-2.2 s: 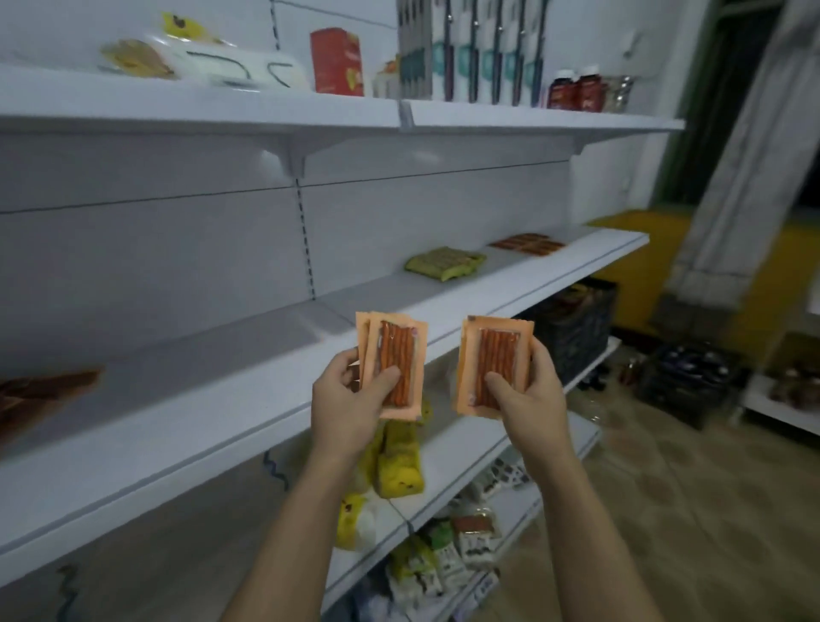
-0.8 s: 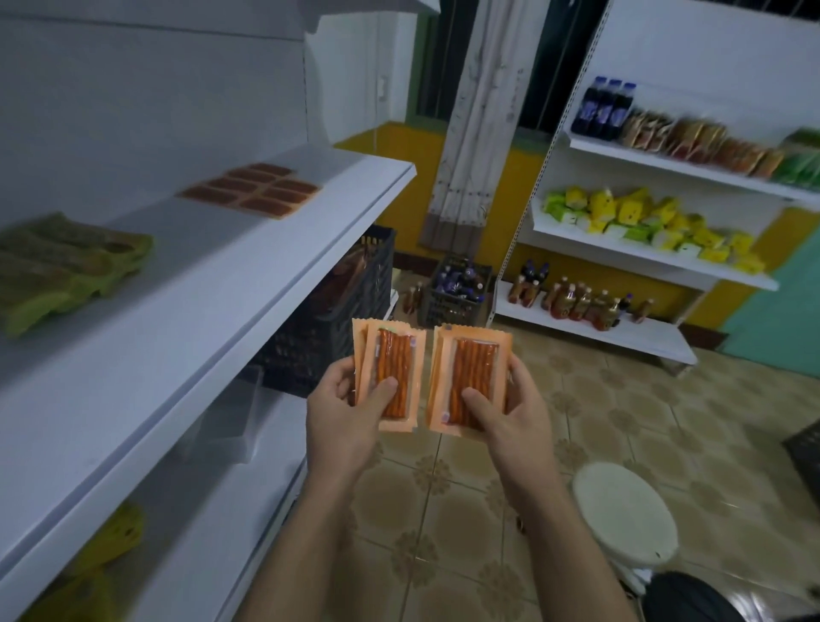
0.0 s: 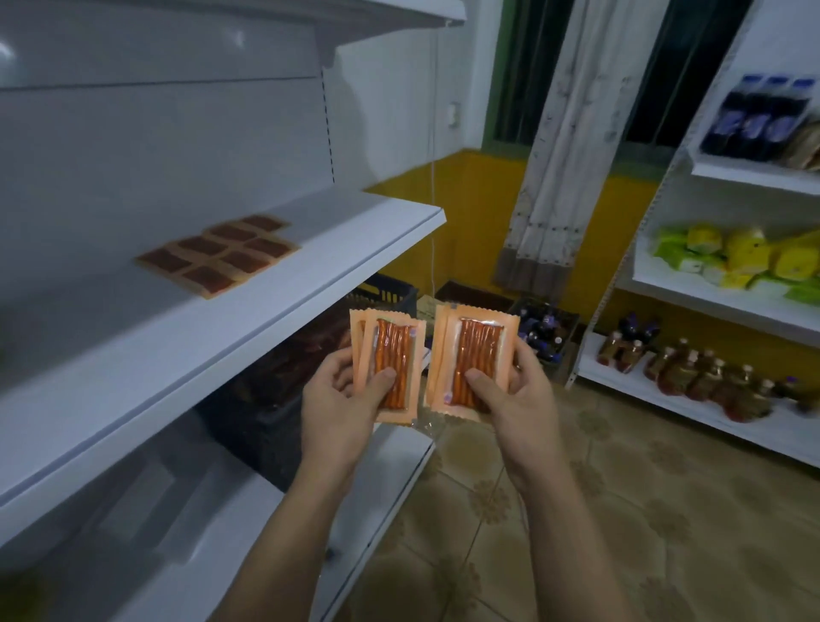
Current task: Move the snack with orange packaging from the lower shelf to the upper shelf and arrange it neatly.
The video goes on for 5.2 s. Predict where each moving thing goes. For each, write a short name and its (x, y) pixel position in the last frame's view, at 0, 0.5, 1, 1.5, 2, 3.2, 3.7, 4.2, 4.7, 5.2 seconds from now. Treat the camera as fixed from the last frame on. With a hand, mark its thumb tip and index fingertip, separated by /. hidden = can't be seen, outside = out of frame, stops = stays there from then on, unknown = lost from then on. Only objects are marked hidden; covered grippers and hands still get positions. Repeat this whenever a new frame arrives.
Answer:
stack of orange snack packets: (388, 364) (314, 263) (250, 235) (269, 207) (261, 234) (199, 273) (154, 302) (177, 278) (179, 266) (206, 259)
stack of orange snack packets: (473, 363) (368, 258) (292, 223) (286, 204) hidden hidden hidden hidden hidden hidden
orange snack packet: hidden hidden hidden hidden (310, 218) (294, 232) stops
orange snack packet: hidden hidden hidden hidden hidden (249, 252) (240, 299) (249, 301) stops
orange snack packet: hidden hidden hidden hidden hidden hidden hidden (201, 276) (279, 271) (281, 281)
left hand: (392, 373)/(375, 349) (320, 262)/(302, 250) (255, 234)/(249, 223) (289, 205)/(286, 196) (268, 223)/(250, 228) (211, 264)/(202, 262) (168, 290)/(146, 295) (198, 260)/(186, 266) (198, 257)/(189, 257) (225, 250)/(208, 254)
right hand: (469, 372)/(487, 332) (365, 264)/(370, 238) (294, 227)/(288, 217) (290, 206)/(284, 202) (310, 220)/(312, 209) (239, 252)/(231, 234) (223, 292)/(227, 284) (200, 252)/(189, 231) (273, 245)/(263, 235) (263, 238)/(260, 228)

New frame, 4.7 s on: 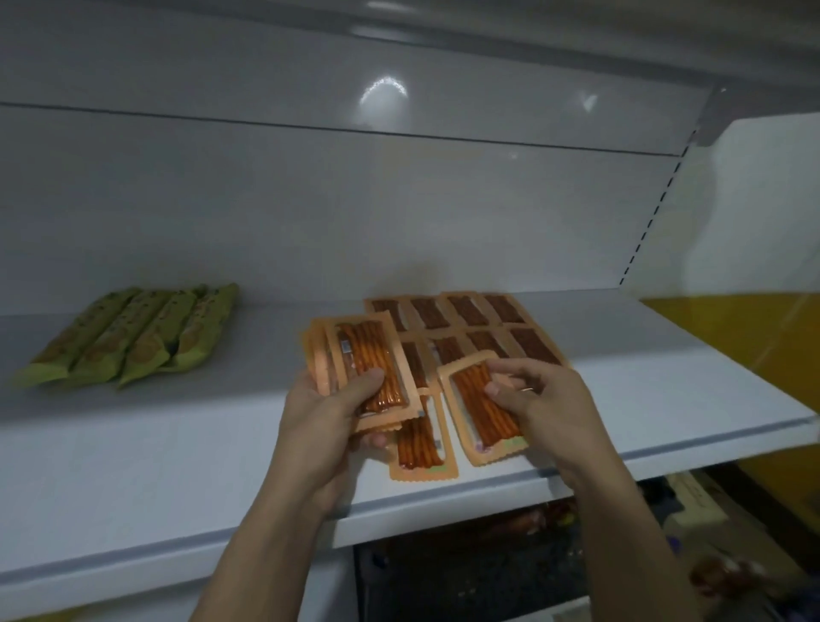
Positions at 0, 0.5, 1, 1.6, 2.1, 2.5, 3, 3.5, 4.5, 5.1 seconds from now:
stack of orange snack packets: (363, 371) (397, 376) (455, 369) (488, 349) (537, 353) (537, 344) (556, 345) (566, 353) (350, 287) (341, 295)
orange snack packet: (484, 407) (478, 424) (479, 433) stops
orange snack packet: hidden hidden (537, 363) (525, 407) stops
orange snack packet: hidden hidden hidden hidden (552, 351) (599, 379) (573, 396) stops
left hand: (386, 373)/(382, 360) (421, 378)/(405, 364) (457, 372)/(459, 362) (491, 362)/(464, 349) (535, 362)/(523, 348) (523, 357)/(502, 336) (539, 354)/(518, 340) (554, 359)/(523, 347) (353, 295)/(354, 294) (353, 302)/(340, 308)
right hand: (492, 381)/(487, 359) (484, 368)/(489, 350) (544, 355)/(542, 334) (527, 392)/(530, 378) (562, 346)/(569, 311) (606, 366)/(606, 346) (576, 385)/(575, 369) (596, 349)/(579, 330) (397, 303)/(399, 287) (388, 309)/(391, 306)

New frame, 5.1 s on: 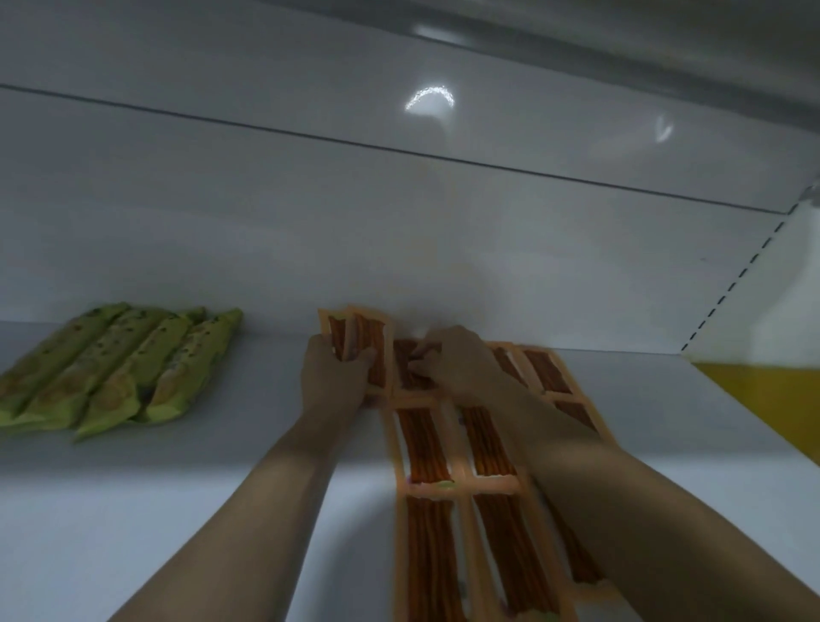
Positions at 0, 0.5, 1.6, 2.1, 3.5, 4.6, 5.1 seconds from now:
stack of orange snack packets: (357, 344) (383, 327) (454, 326) (514, 362) (507, 367) stops
orange snack packet: hidden (404, 330) hidden (461, 365) stops
left hand: (371, 349)/(354, 353) (399, 334)/(383, 333) (456, 340)/(446, 360) (440, 414)/(432, 393) (543, 595)/(526, 495) (521, 465)/(497, 430) (497, 398)/(491, 383)
right hand: (410, 360)/(414, 355) (399, 321)/(414, 309) (466, 345)/(464, 317) (525, 363)/(535, 349) (578, 531)/(560, 491) (570, 401)/(549, 385) (521, 389)/(507, 382)

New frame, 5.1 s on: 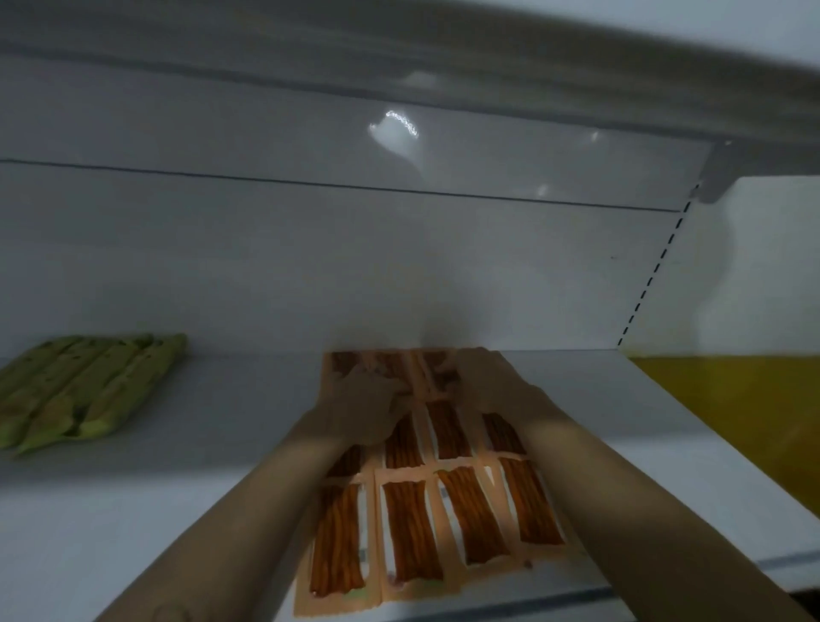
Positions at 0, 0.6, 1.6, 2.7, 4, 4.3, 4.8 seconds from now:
left hand: (412, 396)/(414, 385) (401, 405)/(406, 383) outside unknown
right hand: (447, 389)/(437, 384) (440, 378)/(443, 370) (79, 610)/(111, 455) unknown

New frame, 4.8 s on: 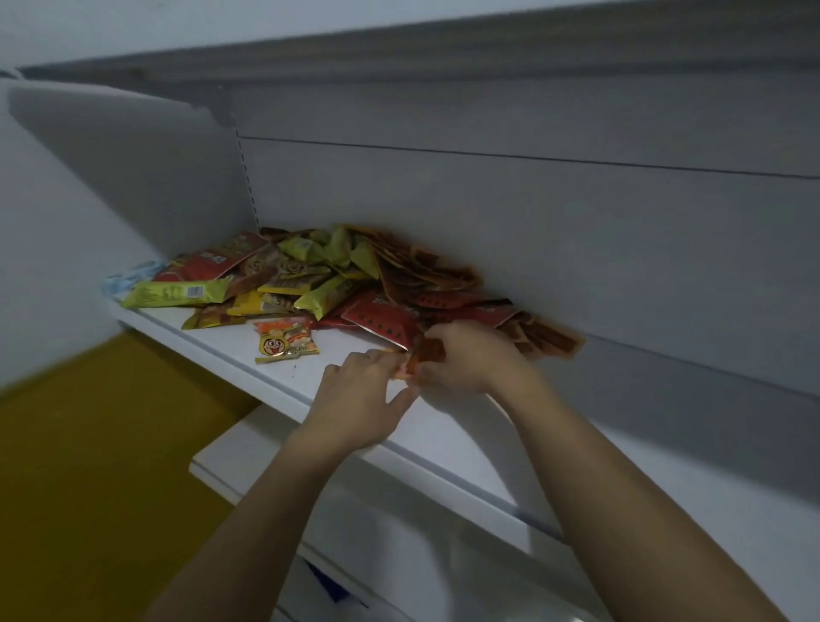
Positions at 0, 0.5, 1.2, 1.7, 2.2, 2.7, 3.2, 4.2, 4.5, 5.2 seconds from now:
bunch of orange snack packets: (420, 358) (421, 356) (444, 370) (442, 354) (461, 314) (450, 331) stops
left hand: (416, 382)/(406, 356) (412, 368)/(414, 349) (415, 377)/(421, 357) (419, 377)/(434, 345) (451, 322)/(449, 292) (440, 338)/(447, 303) (444, 335)/(446, 300) (446, 323)/(438, 305) (450, 328)/(442, 309) (450, 328)/(446, 309)
right hand: (412, 366)/(424, 348) (423, 364)/(426, 360) (428, 371)/(456, 354) (425, 359)/(443, 329) (542, 296)/(535, 285) (507, 336)/(514, 324) (582, 301)/(567, 310) (509, 324)/(509, 341) (502, 317)/(507, 343) (498, 334)/(498, 337)

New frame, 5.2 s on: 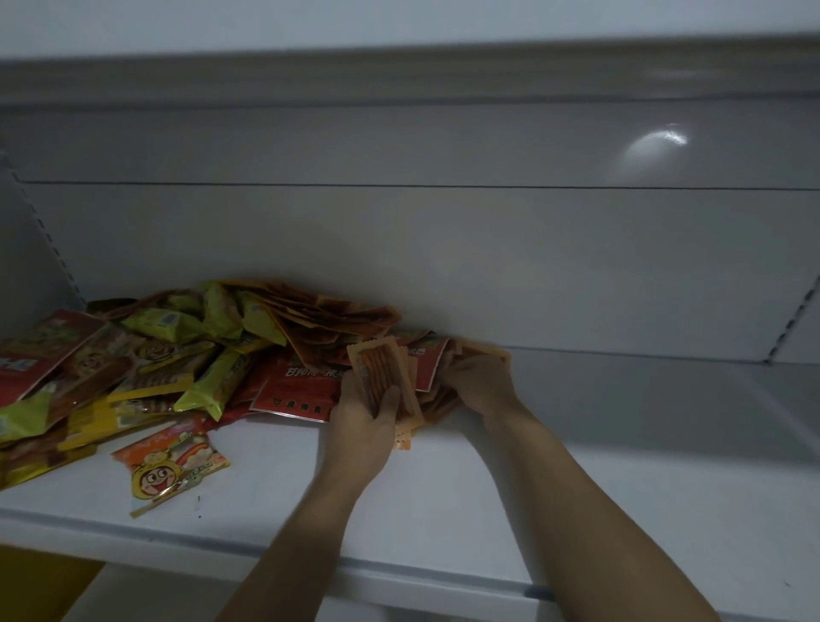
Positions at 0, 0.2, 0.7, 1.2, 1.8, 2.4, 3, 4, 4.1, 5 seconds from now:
bunch of orange snack packets: (386, 381) (385, 382) (374, 379) (382, 374) (376, 380) (379, 386) (386, 397) (390, 391) (401, 395) (488, 412)
bunch of orange snack packets: hidden hidden hidden hidden hidden (415, 372) (432, 379) (443, 378) (460, 394) (619, 448)
left hand: (392, 387)/(380, 366) (394, 388)/(381, 367) (380, 374)/(372, 354) (402, 384)/(371, 359) (390, 386)/(363, 355) (398, 387)/(377, 355) (407, 417)/(382, 366) (398, 399)/(394, 366) (407, 403)/(403, 368) (497, 431)/(497, 401)
right hand: (437, 377)/(438, 379) (479, 373)/(478, 381) (448, 346)/(452, 357) (416, 363)/(415, 375) (438, 392)/(457, 393) (428, 356)/(421, 353) (421, 371)/(425, 361) (425, 386)/(425, 355) (443, 401)/(443, 370) (607, 444)/(634, 427)

